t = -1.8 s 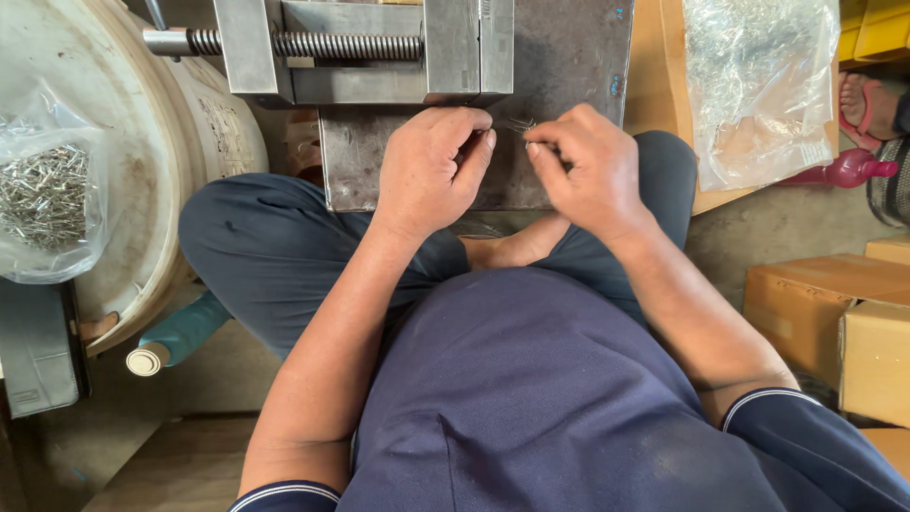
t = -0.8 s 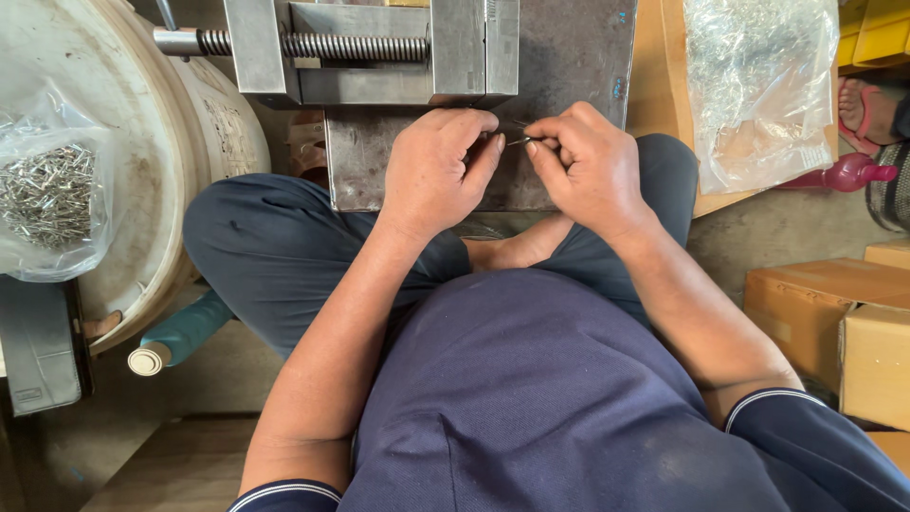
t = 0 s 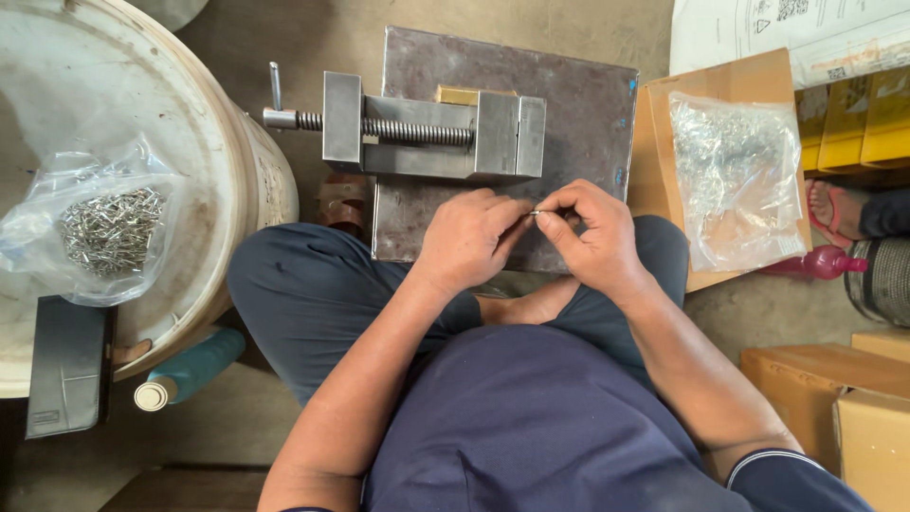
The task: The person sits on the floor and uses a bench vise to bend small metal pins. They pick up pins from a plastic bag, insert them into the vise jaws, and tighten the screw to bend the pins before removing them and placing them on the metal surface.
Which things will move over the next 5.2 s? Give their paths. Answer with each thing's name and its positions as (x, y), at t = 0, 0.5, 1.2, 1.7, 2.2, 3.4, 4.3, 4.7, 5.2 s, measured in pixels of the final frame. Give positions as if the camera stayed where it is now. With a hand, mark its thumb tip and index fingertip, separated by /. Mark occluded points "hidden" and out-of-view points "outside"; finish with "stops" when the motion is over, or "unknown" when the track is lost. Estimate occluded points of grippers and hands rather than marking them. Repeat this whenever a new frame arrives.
small metal pin: (535, 212) (532, 126) hidden hidden hidden hidden hidden hidden hidden
small metal pin: hidden hidden (549, 207) (550, 215) (534, 209) (533, 200) (537, 123) (536, 128) hidden
right hand: (543, 211)/(548, 206) (538, 126)/(544, 121) (570, 199)/(571, 189) (556, 209)/(563, 205) (538, 209)/(546, 204) (539, 209)/(543, 199) (550, 122)/(554, 116) (545, 130)/(550, 123) (568, 174)/(564, 168)

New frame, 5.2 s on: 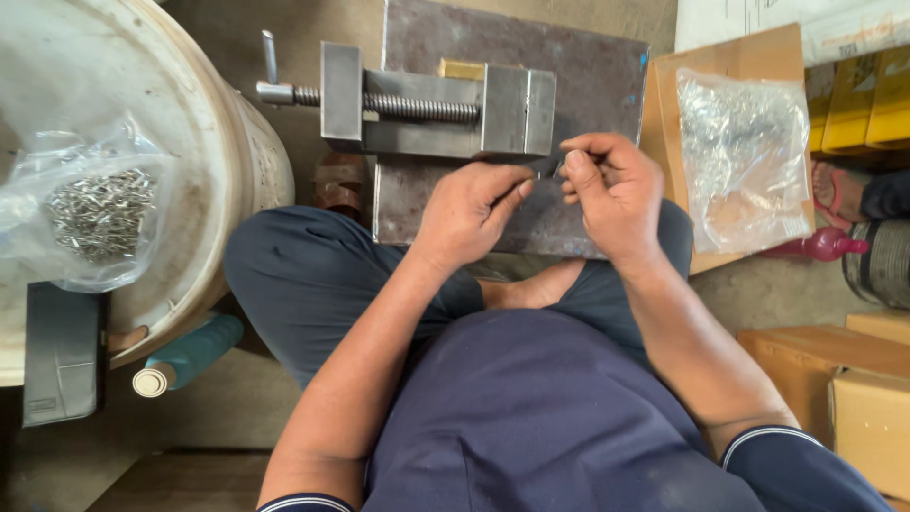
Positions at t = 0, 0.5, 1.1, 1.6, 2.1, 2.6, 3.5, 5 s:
small metal pin: (539, 175) (529, 190) (543, 111) hidden hidden hidden hidden hidden
left hand: (527, 189)/(527, 178) (523, 195)/(522, 196) (532, 202)/(524, 191) (531, 202)/(522, 190) (524, 202)/(520, 192) (530, 201)/(526, 184) (532, 214)/(522, 204) (487, 195)/(480, 184)
right hand: (569, 155)/(565, 148) (534, 196)/(541, 183) (550, 112)/(562, 109) (559, 114)/(561, 103) (567, 181)/(568, 171) (557, 188)/(565, 189) (548, 196)/(552, 188) (653, 161)/(657, 155)

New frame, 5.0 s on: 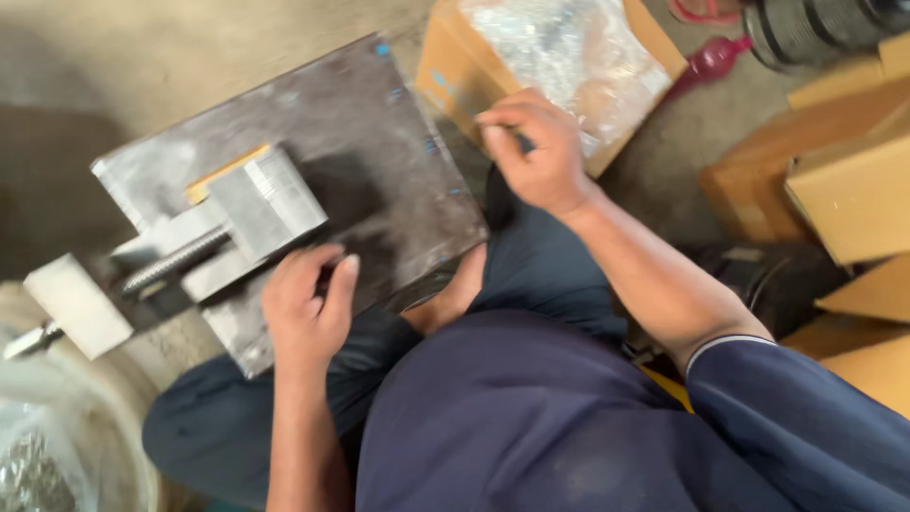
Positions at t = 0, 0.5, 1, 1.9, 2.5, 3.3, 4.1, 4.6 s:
handful of small metal pins: hidden (585, 114) (577, 121) (586, 145) (593, 136) (632, 133) (509, 155) (377, 178)
left hand: (353, 258)/(340, 253) (371, 240)/(357, 238) (370, 250)/(351, 246) (373, 254)/(354, 249) (373, 250)/(354, 244) (375, 237)/(357, 228) (364, 241)/(349, 233) (359, 239)/(343, 232)
right hand: (499, 132)/(498, 125) (584, 122)/(605, 89) (570, 124)/(580, 110) (592, 128)/(595, 128) (614, 120)/(599, 122) (649, 102)/(646, 120) (364, 149)/(382, 158) (388, 166)/(372, 153)

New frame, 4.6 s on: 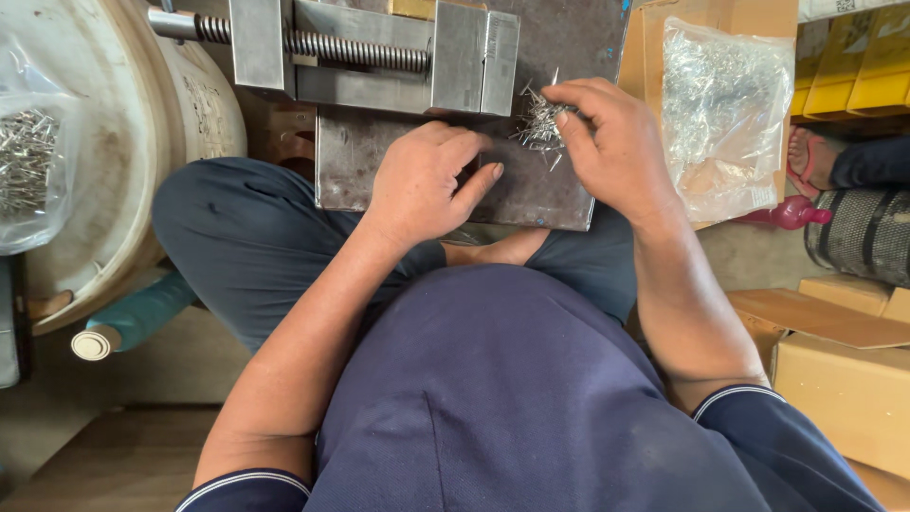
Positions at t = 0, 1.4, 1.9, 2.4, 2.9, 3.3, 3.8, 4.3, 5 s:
handful of small metal pins: (542, 119) (549, 97) stops
small metal pin: hidden hidden hidden hidden hidden (499, 145) (499, 148) (500, 159) (494, 46)
left hand: (497, 170)/(483, 154) (498, 177)/(500, 165) (499, 174)/(488, 172) (498, 175)/(484, 180) (493, 175)/(479, 173) (490, 156)/(481, 156) (499, 163)/(490, 158) (491, 171)/(489, 169) (477, 139)/(472, 148)
right hand: (562, 114)/(553, 91) (519, 169)/(512, 85) (520, 147)/(514, 94) (517, 156)/(518, 105) (521, 145)/(507, 120) (524, 149)/(507, 140) (513, 148)/(512, 141) (517, 161)/(512, 157) (511, 46)/(511, 40)

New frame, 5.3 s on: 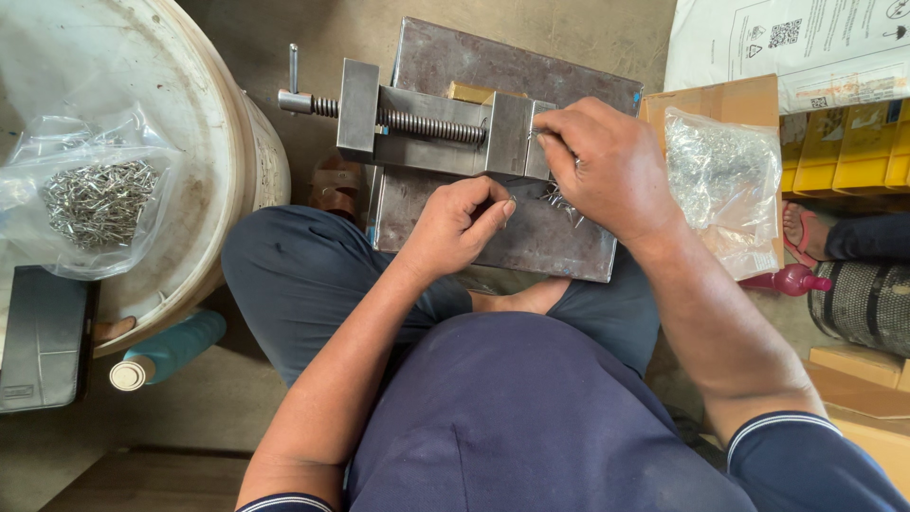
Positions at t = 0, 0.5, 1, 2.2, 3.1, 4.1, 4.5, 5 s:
small metal pin: hidden hidden (528, 212) (537, 145) (540, 143) (548, 141) (544, 142) (538, 142)
left hand: (511, 206)/(505, 212) (513, 235)/(499, 229) (519, 222)/(511, 207) stops
right hand: (544, 138)/(542, 123) (522, 224)/(528, 213) (540, 222)/(542, 212) (544, 147)/(552, 146) (549, 142)/(557, 139) (558, 143)/(565, 139) (555, 144)/(559, 138) (543, 147)/(548, 139)

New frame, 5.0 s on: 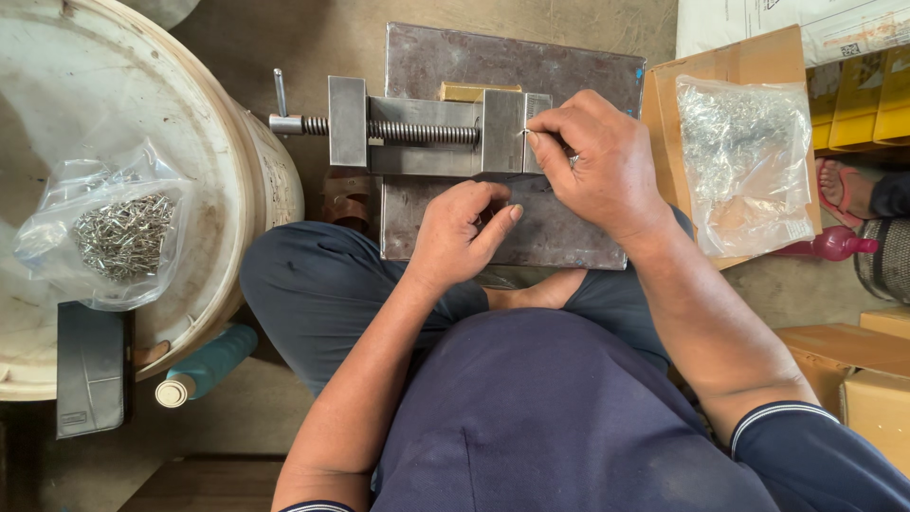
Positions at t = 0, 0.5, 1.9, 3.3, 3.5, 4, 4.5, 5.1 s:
small metal pin: hidden hidden (537, 203) (523, 131) (519, 132) (518, 135) hidden hidden
right hand: (531, 135)/(534, 127) (555, 130)/(555, 119) (547, 213)/(550, 206) (536, 130)/(544, 127) (528, 131)/(539, 126) (526, 133)/(534, 131) (559, 164)/(558, 153) (554, 213)/(559, 211)

